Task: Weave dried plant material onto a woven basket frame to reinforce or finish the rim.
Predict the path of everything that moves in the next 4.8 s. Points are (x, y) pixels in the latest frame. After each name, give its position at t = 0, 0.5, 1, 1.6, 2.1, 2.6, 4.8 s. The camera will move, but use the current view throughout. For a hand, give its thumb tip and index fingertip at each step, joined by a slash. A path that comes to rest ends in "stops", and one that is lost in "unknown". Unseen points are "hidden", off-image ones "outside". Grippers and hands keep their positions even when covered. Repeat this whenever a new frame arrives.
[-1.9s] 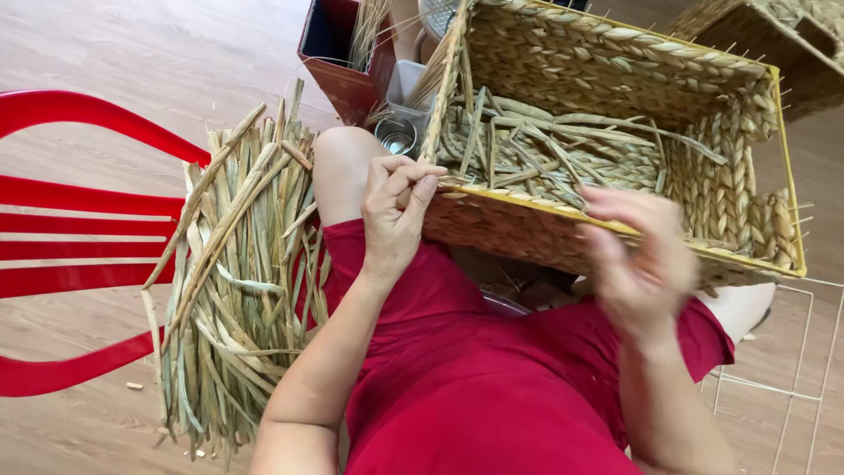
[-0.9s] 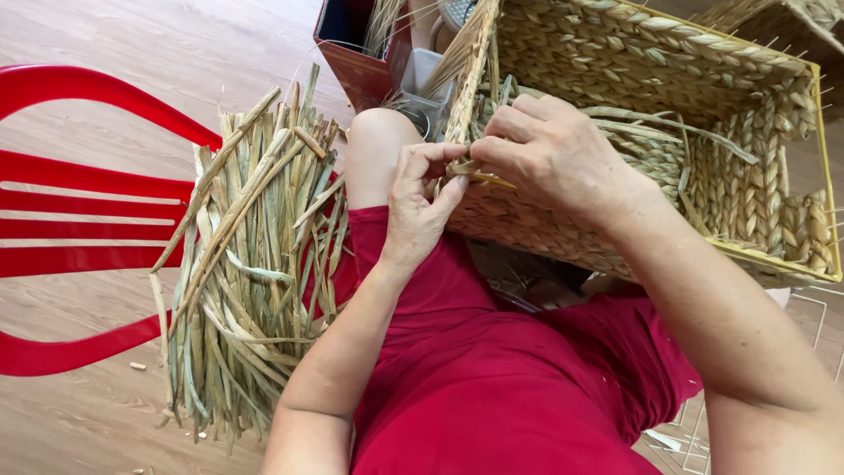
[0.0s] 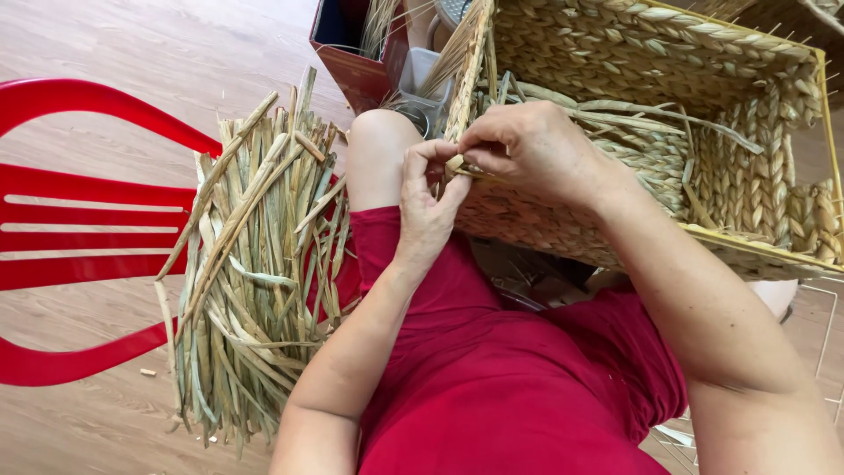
woven basket with yellow rim: (641, 135) (645, 135) (643, 139) (640, 141) (644, 143) (656, 148) (677, 173)
left hand: (465, 174)/(452, 151) (466, 176)/(443, 156) (475, 188)/(453, 179) (447, 201)/(440, 198) (430, 185)/(439, 169) (454, 203)/(457, 177) (634, 263)/(664, 251)
right hand: (469, 158)/(466, 146) (472, 157)/(470, 150) (474, 163)/(470, 163) (474, 193)/(473, 176) (458, 191)/(459, 190) (459, 198)/(465, 190) outside

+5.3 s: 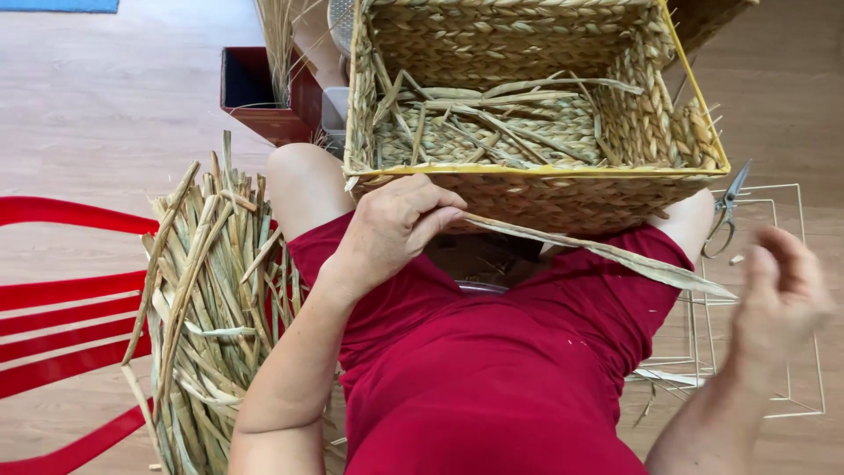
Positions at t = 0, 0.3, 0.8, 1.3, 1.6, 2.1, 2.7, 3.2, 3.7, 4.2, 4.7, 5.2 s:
woven basket with yellow rim: (527, 103) (527, 103) (506, 100) (502, 99) (505, 98) (507, 99) (512, 102) (507, 97) (509, 99) stops
long flat dried plant strand: (600, 248) (586, 254) (531, 213) (498, 186) (500, 186) (492, 202) (491, 242) (502, 124) (434, 20) (396, 34) (406, 38) (405, 40)
left hand: (457, 214)/(455, 205) (449, 226)/(451, 205) (347, 188)/(332, 165) (331, 177)/(330, 162) (356, 171)/(352, 160) (356, 177)/(357, 161) (359, 163)/(357, 157) (360, 176)/(356, 162) (366, 169)/(361, 162) (367, 167)/(361, 159) (366, 167)/(362, 155) (375, 176)/(366, 161)
right hand: (756, 260)/(765, 242) (478, 237)/(478, 218) (433, 197)/(438, 187) (397, 179)/(402, 169) (396, 181)/(401, 166) (368, 165)/(373, 158) (418, 206)/(417, 184) (544, 132)/(508, 113) unknown

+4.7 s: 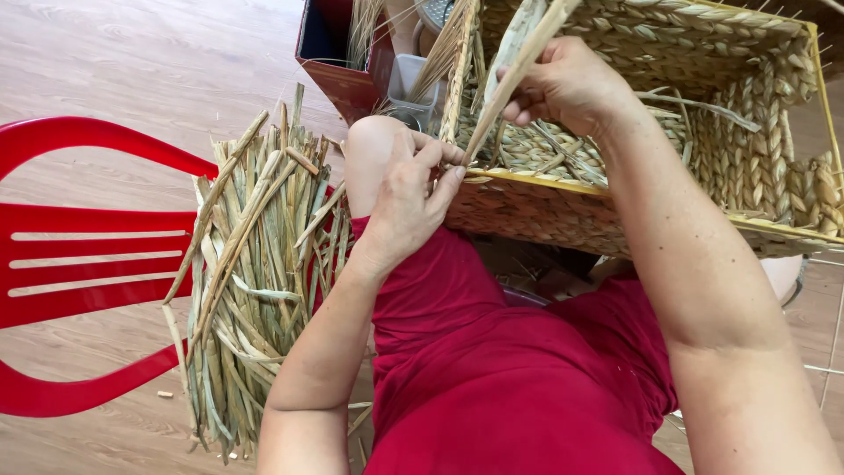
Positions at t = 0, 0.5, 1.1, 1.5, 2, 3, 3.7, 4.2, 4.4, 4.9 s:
long flat dried plant strand: (538, 37) (534, 38) (524, 42) (516, 39) (519, 39) (507, 61) (457, 271) (443, 315) (531, 362) (704, 187)
right hand: (500, 72)/(501, 85) (496, 82)/(494, 93) (488, 83)/(487, 97) (481, 92)/(479, 109) (481, 97)/(481, 112) (479, 193)/(481, 167) (469, 416)/(461, 418) (448, 248)/(446, 234) (505, 360)/(507, 346) outside/(836, 298)

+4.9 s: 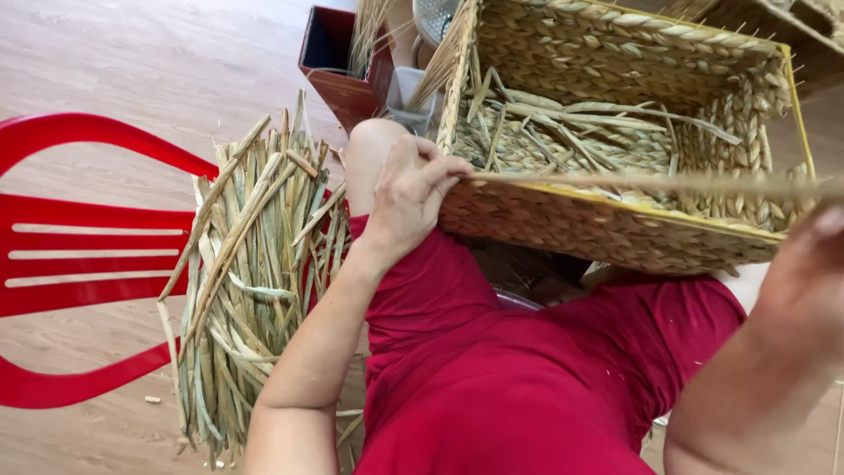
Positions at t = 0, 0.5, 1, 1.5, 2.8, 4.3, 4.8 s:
long flat dried plant strand: (686, 185) (572, 59) (553, 55) (551, 60) (508, 65) (510, 345) (486, 361)
left hand: (455, 180)/(465, 169) (468, 177)/(472, 167) (468, 175)/(472, 161) (477, 190)/(469, 170) (462, 165)/(465, 138) (467, 162)/(461, 143) (471, 186)/(486, 176)

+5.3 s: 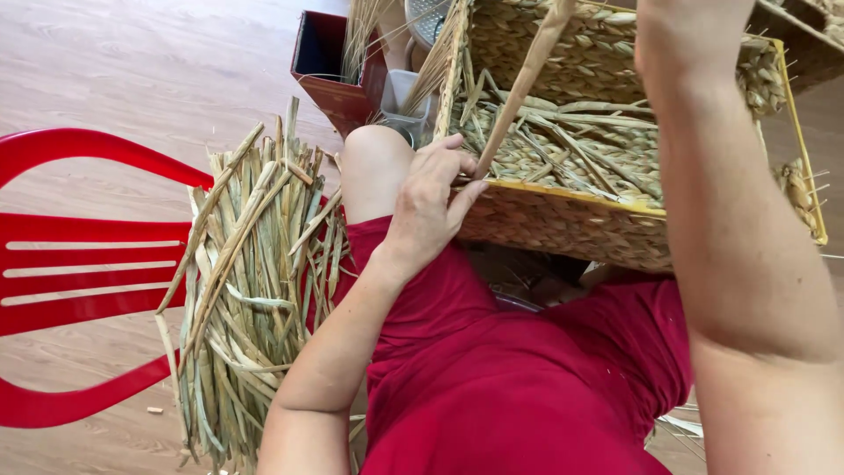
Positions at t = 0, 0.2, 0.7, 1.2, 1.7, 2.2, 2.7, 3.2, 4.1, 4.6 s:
long flat dried plant strand: (541, 46) (542, 53) (562, 63) (549, 61) (526, 64) (494, 84) (485, 98) (477, 226) (592, 315) (643, 333)
thin dried plant strip: hidden hidden hidden hidden hidden hidden hidden hidden (786, 386) (822, 386)
left hand: (480, 184)/(473, 163) (479, 176)/(473, 166) (479, 180)/(475, 166) (483, 190)/(479, 173) (481, 192)/(472, 164) (479, 178)/(473, 171) (475, 176)/(466, 168) (476, 172)/(465, 167) (478, 178)/(475, 165) (483, 195)/(491, 176)
right hand: outside outside outside/(619, 14) outside/(590, 17) (556, 2)/(541, 38) (523, 108)/(537, 95) (493, 251)/(491, 244) (477, 358)/(482, 355) (605, 365)/(589, 343) (656, 363)/(655, 343)

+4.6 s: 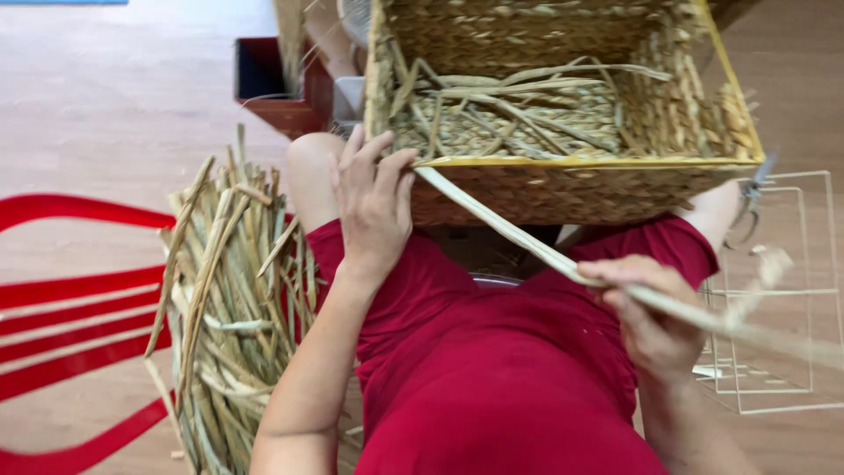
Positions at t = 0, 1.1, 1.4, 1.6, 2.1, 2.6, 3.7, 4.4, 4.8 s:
woven basket with yellow rim: (547, 95) (557, 110) (557, 110) (557, 110) (557, 110) (557, 110) (557, 110) (557, 110) (550, 105)
long flat dried plant strand: (587, 277) (497, 318) (394, 352) (373, 346) (427, 214) (410, 231) (407, 299) stops
thin dried plant strip: (752, 290) (596, 221) (572, 190) (593, 200) (517, 289) (459, 294) (376, 288) (288, 227) hidden
metal scissors: (752, 195) (752, 195) (752, 195) (752, 195) (752, 195) (746, 185) (487, 204) (809, 184) (733, 191)
left hand: (419, 179)/(419, 159) (559, 456)/(566, 449) (398, 461)/(404, 446) (374, 418)/(394, 405) (468, 222)/(478, 202) (435, 251)/(453, 243) (374, 271)/(398, 276) (226, 227)/(162, 200) (383, 178)/(394, 164)
right hand: (603, 303)/(599, 284) (706, 230)/(694, 224) (725, 213)/(711, 207) (743, 220)/(730, 226) (601, 352)/(590, 342) (730, 209)/(751, 208) (512, 242)/(510, 189) (800, 169)/(838, 152) (716, 206)/(747, 199)

